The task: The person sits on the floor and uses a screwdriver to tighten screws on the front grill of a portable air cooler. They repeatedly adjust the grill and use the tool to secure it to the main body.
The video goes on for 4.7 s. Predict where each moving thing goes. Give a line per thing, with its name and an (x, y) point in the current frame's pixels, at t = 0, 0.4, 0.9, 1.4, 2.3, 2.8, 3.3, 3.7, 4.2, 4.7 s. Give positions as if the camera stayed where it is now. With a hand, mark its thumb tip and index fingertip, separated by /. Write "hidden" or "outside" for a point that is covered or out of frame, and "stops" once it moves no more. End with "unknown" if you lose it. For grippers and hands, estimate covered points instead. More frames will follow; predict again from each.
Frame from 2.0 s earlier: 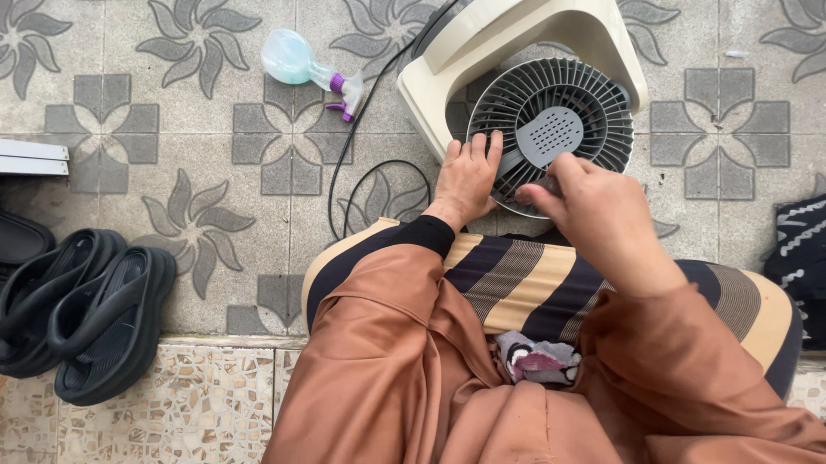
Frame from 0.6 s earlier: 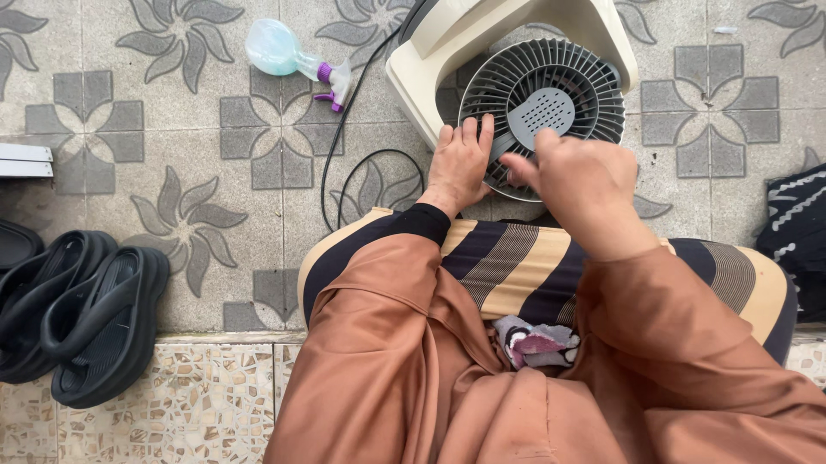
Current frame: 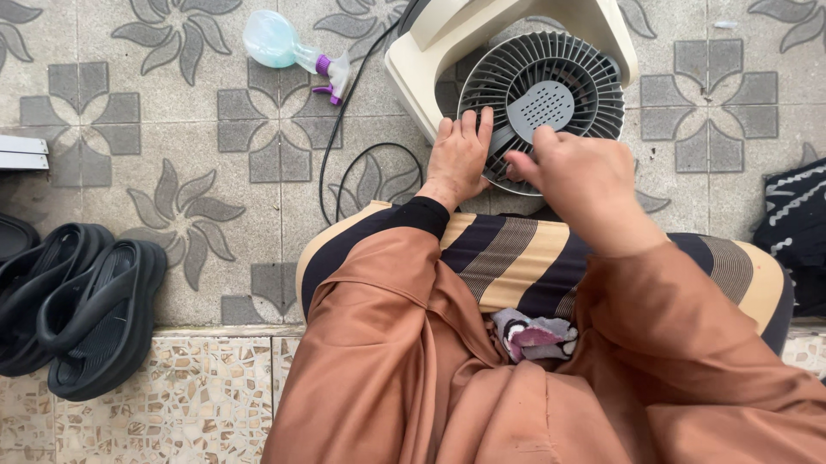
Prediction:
cream portable air cooler with gray grill: (525, 82) (526, 80) (525, 79) (532, 77) (530, 84) (534, 82) (542, 80) (546, 74) (544, 72) (534, 80)
screwdriver with translucent red-brown handle: (512, 170) (518, 165) (525, 156) (522, 164) (523, 177) (517, 169) (525, 180) (524, 174) (522, 184) (623, 164)
left hand: (482, 177)/(484, 104) (482, 178)/(484, 104) (480, 177)/(482, 105) (480, 178)/(481, 105) (478, 181)/(481, 109) (479, 180)/(481, 107) (461, 189)/(483, 122) (472, 197)/(480, 128) (474, 195)/(475, 135) (440, 138)/(419, 155)
right hand: (509, 153)/(544, 153) (526, 171)/(521, 151) (544, 150)/(540, 119) (523, 142)/(535, 135) (541, 184)/(524, 176) (511, 137)/(537, 145) (526, 189)/(524, 171) (532, 182)/(516, 162) (513, 187)/(527, 171) (608, 148)/(645, 141)

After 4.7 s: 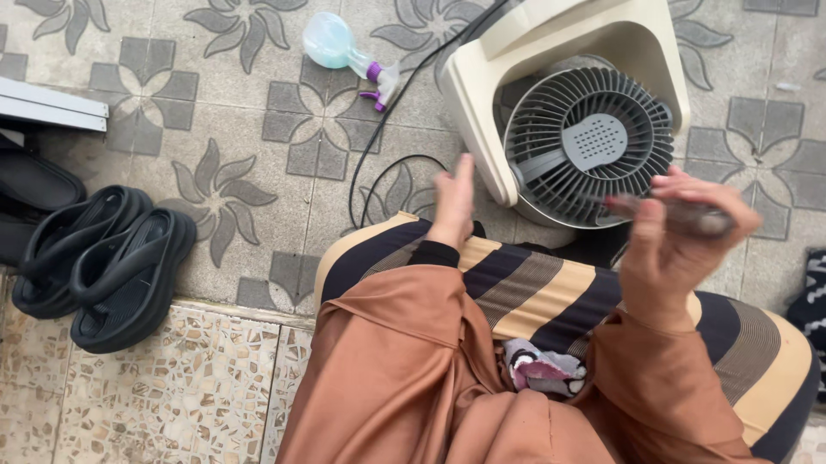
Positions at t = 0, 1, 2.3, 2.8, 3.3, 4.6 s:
cream portable air cooler with gray grill: (574, 116) (547, 96) (569, 95) (557, 94) (543, 32) outside
screwdriver with translucent red-brown handle: (652, 210) (565, 170) (639, 245) (711, 95) (691, 126) (806, 206)
left hand: (473, 154)/(450, 167) (489, 147)/(489, 167) (561, 37)/outside (490, 145)/(436, 135) (500, 159)/(440, 151) (573, 243)/(570, 218)
right hand: (639, 192)/(677, 191) (537, 180)/(569, 157) (622, 225)/(622, 238) (686, 108)/(685, 95) (672, 136)/(696, 130) outside

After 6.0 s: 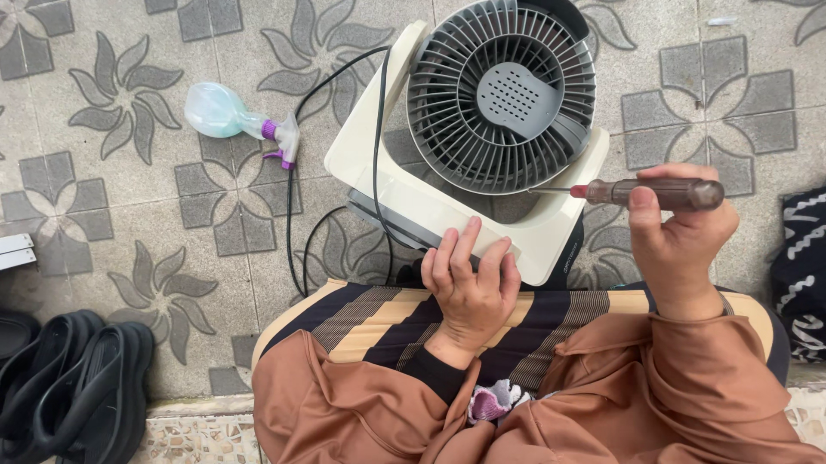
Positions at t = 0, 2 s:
screwdriver with translucent red-brown handle: (627, 193) (592, 196)
right hand: (638, 185)/(649, 180) (585, 195)/(607, 186)

